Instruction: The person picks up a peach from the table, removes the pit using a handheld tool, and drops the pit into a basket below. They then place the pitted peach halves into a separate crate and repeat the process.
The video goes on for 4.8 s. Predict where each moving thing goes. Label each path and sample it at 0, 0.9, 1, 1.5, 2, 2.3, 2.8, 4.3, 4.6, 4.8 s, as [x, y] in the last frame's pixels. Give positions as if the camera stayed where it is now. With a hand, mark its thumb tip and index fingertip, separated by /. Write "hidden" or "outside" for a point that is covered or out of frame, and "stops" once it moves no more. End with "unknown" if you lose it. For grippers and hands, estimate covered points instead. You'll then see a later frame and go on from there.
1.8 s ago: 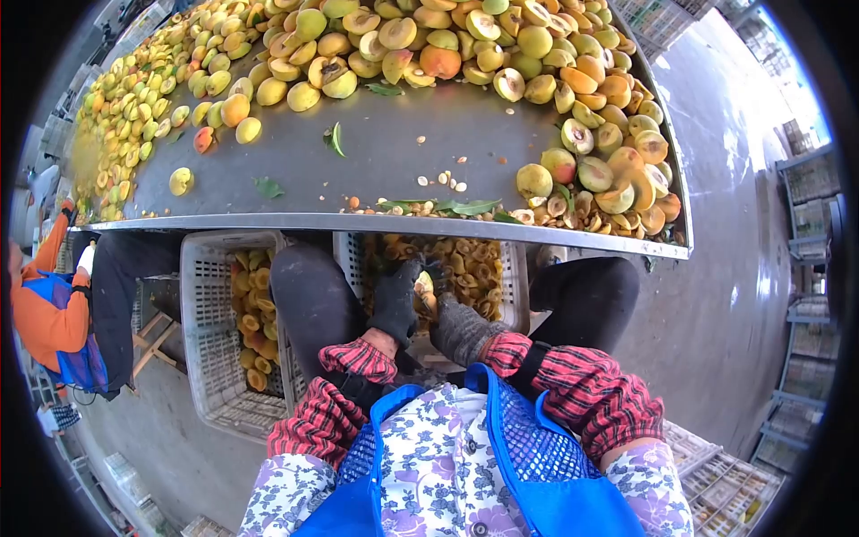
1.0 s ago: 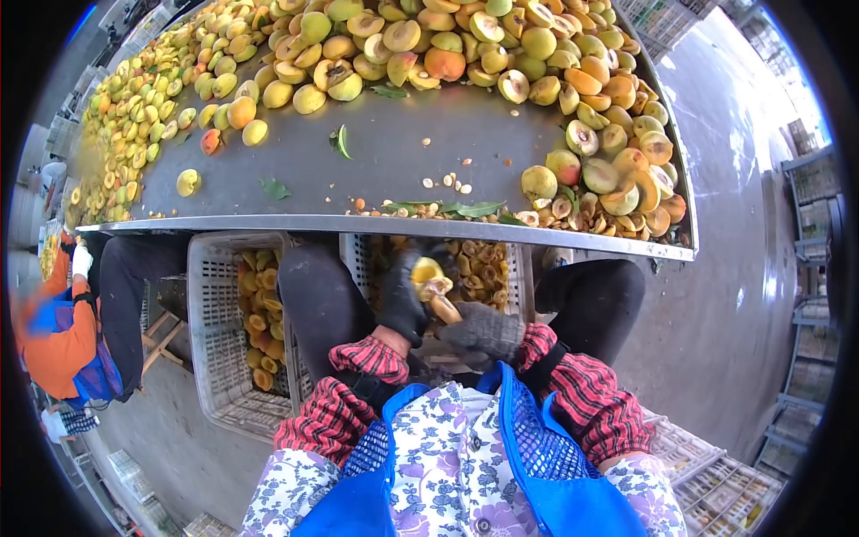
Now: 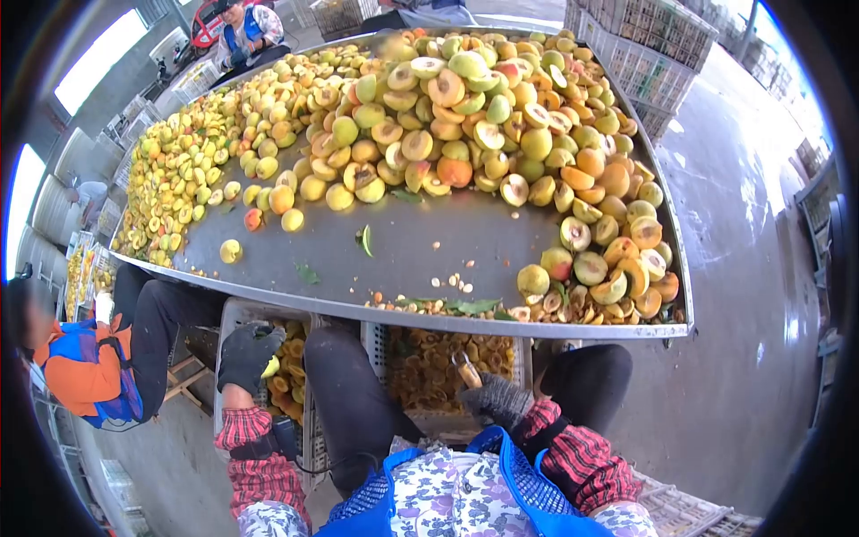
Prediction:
wooden-handled pitting tool: [467, 371] [474, 368] [474, 368] [477, 366] [475, 365] [483, 358] [515, 314] [469, 367] stops
orange-yellow peach half: hidden hidden hidden [389, 204] [404, 203] [402, 219] [484, 331] [445, 357] stops
large red-orange peach: [455, 170] [452, 196] [452, 199] [458, 266] stops
left hand: [277, 329]/[275, 319] [482, 124]/[465, 104] [472, 157]/[448, 131] [373, 182]/[377, 172] [407, 213]/[399, 192] [407, 224]/[398, 201] [487, 353]/[485, 311] [413, 328]/[448, 321] [423, 334]/[450, 323] [422, 333]/[448, 324]
right hand: [461, 396]/[467, 401] [456, 366]/[460, 366] [458, 372]/[462, 370] [473, 396]/[474, 389] [468, 385]/[471, 381] [473, 379]/[474, 376] [497, 340]/[497, 321] [462, 396]/[474, 375] [457, 389]/[470, 372] [454, 389]/[466, 375]

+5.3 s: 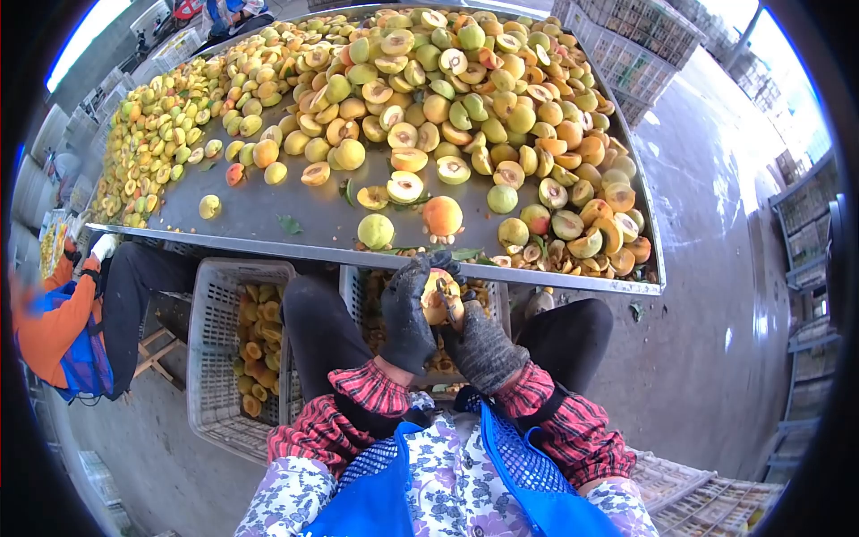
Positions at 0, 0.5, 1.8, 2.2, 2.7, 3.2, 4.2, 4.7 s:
wooden-handled pitting tool: [452, 305] [440, 328] [433, 342] [430, 338] [428, 340] [430, 339] [446, 336] [453, 334]
orange-yellow peach half: [439, 295] [438, 306] [433, 329] [431, 327] [427, 323] [431, 325] hidden hidden
left hand: [420, 270]/[439, 260] [435, 297]/[443, 282] [435, 315]/[440, 311] [430, 307]/[439, 306] [421, 301]/[428, 301] [428, 306]/[436, 300] [259, 263]/[252, 262] [392, 216]/[379, 208]
right hand: [441, 330]/[459, 317] [437, 352]/[447, 337] [420, 375]/[430, 368] [421, 374]/[423, 369] [422, 365]/[431, 355] [424, 376]/[417, 366] [452, 376]/[458, 368] [456, 356]/[460, 344]

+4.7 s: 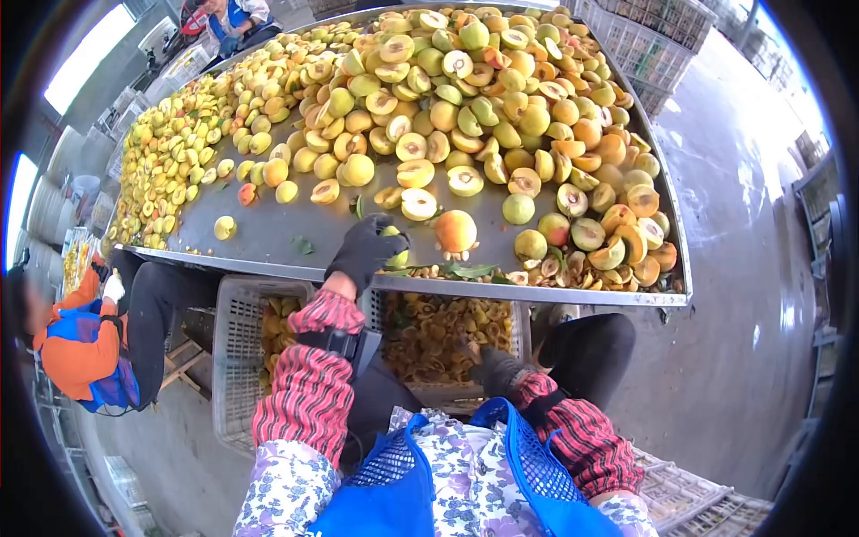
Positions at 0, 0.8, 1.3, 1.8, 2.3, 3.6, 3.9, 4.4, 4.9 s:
wooden-handled pitting tool: [471, 350] [475, 321] [451, 340] [444, 340] [435, 343] [431, 340] [432, 340] stops
green-skinned peach half: [393, 247] [441, 325] [428, 325] [430, 327] [425, 329] [426, 327] [428, 329] stops
left hand: [400, 236]/[388, 228] [442, 322]/[447, 292] [409, 297]/[435, 291] [414, 305]/[431, 294] [418, 321]/[423, 308] [414, 306]/[424, 309] [416, 309]/[424, 314] [425, 307]/[435, 306] [431, 324]/[433, 320]
right hand: [474, 373]/[478, 361] [455, 347]/[470, 330] [444, 369]/[460, 355] [432, 362]/[447, 346] [426, 370]/[442, 355] [427, 360]/[439, 348] [428, 363]/[437, 354] [430, 373]/[424, 360] [440, 372]/[436, 363]

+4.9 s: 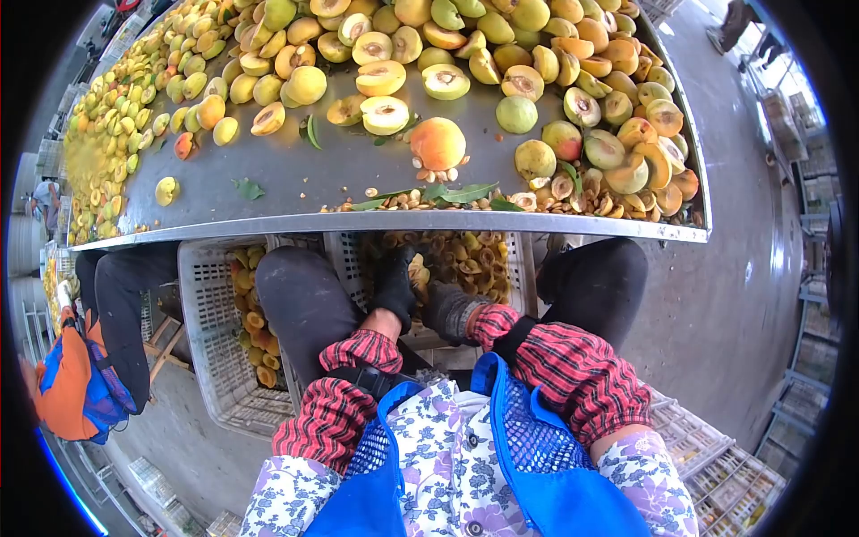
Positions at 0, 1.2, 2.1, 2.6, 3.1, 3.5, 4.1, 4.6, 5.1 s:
wooden-handled pitting tool: [421, 287] [458, 281] [486, 270] [454, 322] [452, 306] [444, 304] [435, 296] [424, 291] [419, 295]
pale-fleshed peach half: [384, 115] [384, 115] [402, 196] [424, 264] [410, 280] [415, 282] [420, 282] [415, 269] [412, 276]
left hand: [416, 261]/[417, 255] [356, 110]/[342, 99] [384, 182]/[402, 164] [437, 282]/[436, 237] [389, 267]/[418, 259] [389, 270]/[411, 246] [411, 279]/[410, 253] [403, 260]/[401, 242] [400, 272]/[395, 250]
right hand: [432, 318]/[426, 307] [468, 311]/[471, 298] [486, 316]/[496, 305] [459, 346]/[465, 354] [448, 340]/[464, 317] [441, 338]/[457, 317] [426, 329]/[446, 307] [414, 324]/[434, 300] [414, 325]/[430, 305]

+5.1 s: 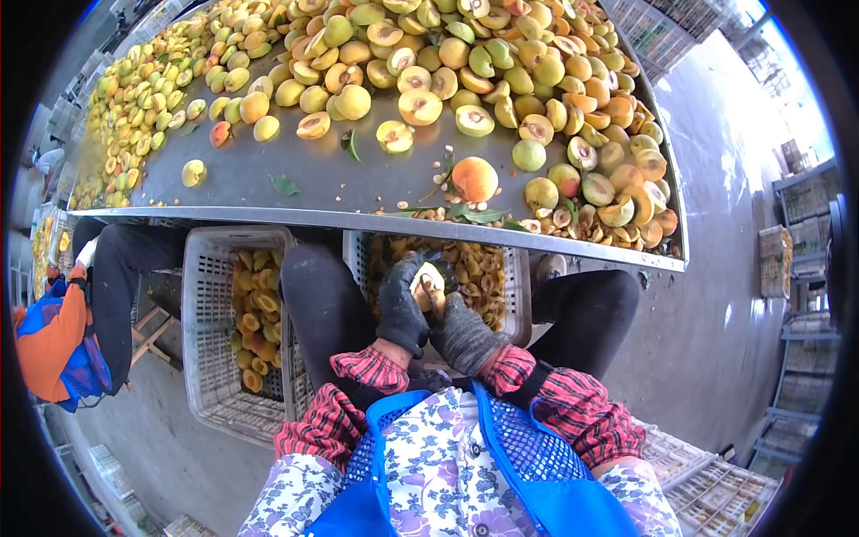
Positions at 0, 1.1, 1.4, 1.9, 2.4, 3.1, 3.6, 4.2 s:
wooden-handled pitting tool: [436, 298] [433, 299] [436, 300] [440, 300] [435, 297] [446, 305] [443, 316] [474, 297]
pale-fleshed peach half: [427, 285] [430, 284] [434, 285] [437, 285] [432, 282] [448, 288] [449, 296] [439, 289]
left hand: [421, 276]/[418, 257] [425, 266]/[429, 261] [434, 267]/[436, 262] [434, 270]/[441, 269] [426, 265]/[435, 265] [448, 287]/[457, 271] [446, 286]/[453, 274] [440, 277]/[444, 264]
right hand: [429, 324]/[445, 309] [429, 325]/[438, 312] [430, 331]/[435, 322] [436, 326]/[442, 319] [434, 337]/[435, 331] [451, 341]/[452, 340] [447, 355]/[437, 349] [472, 323]/[466, 329]

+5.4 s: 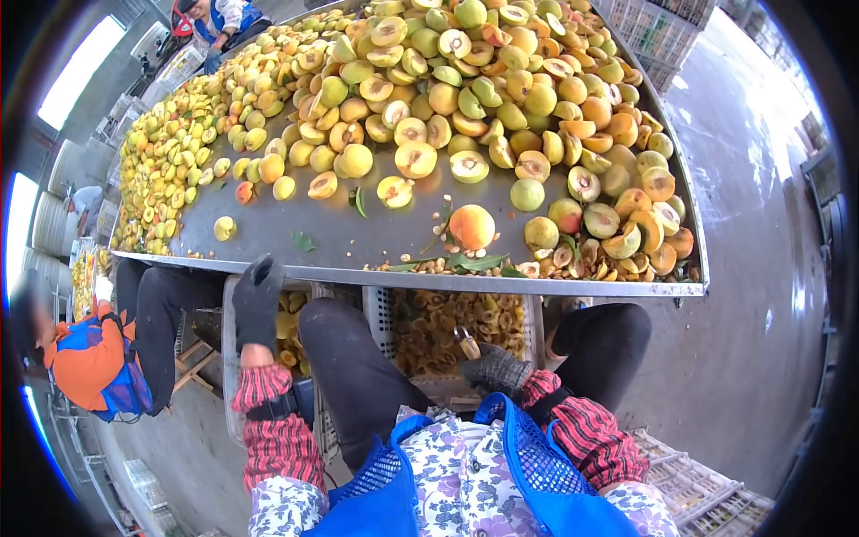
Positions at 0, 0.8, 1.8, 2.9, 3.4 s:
wooden-handled pitting tool: [467, 344] [465, 336] [448, 349] [479, 369] [478, 358]
small yellow peach half: [395, 192] [397, 269] [438, 329] [354, 326] hidden
left hand: [281, 266]/[277, 261] [373, 234]/[405, 231] [423, 295]/[447, 299] [341, 313]/[348, 297] [471, 243]/[471, 201]
right hand: [463, 369]/[469, 372] [460, 366]/[470, 351] [446, 376]/[463, 360] [473, 386]/[483, 371] [480, 379]/[489, 370]

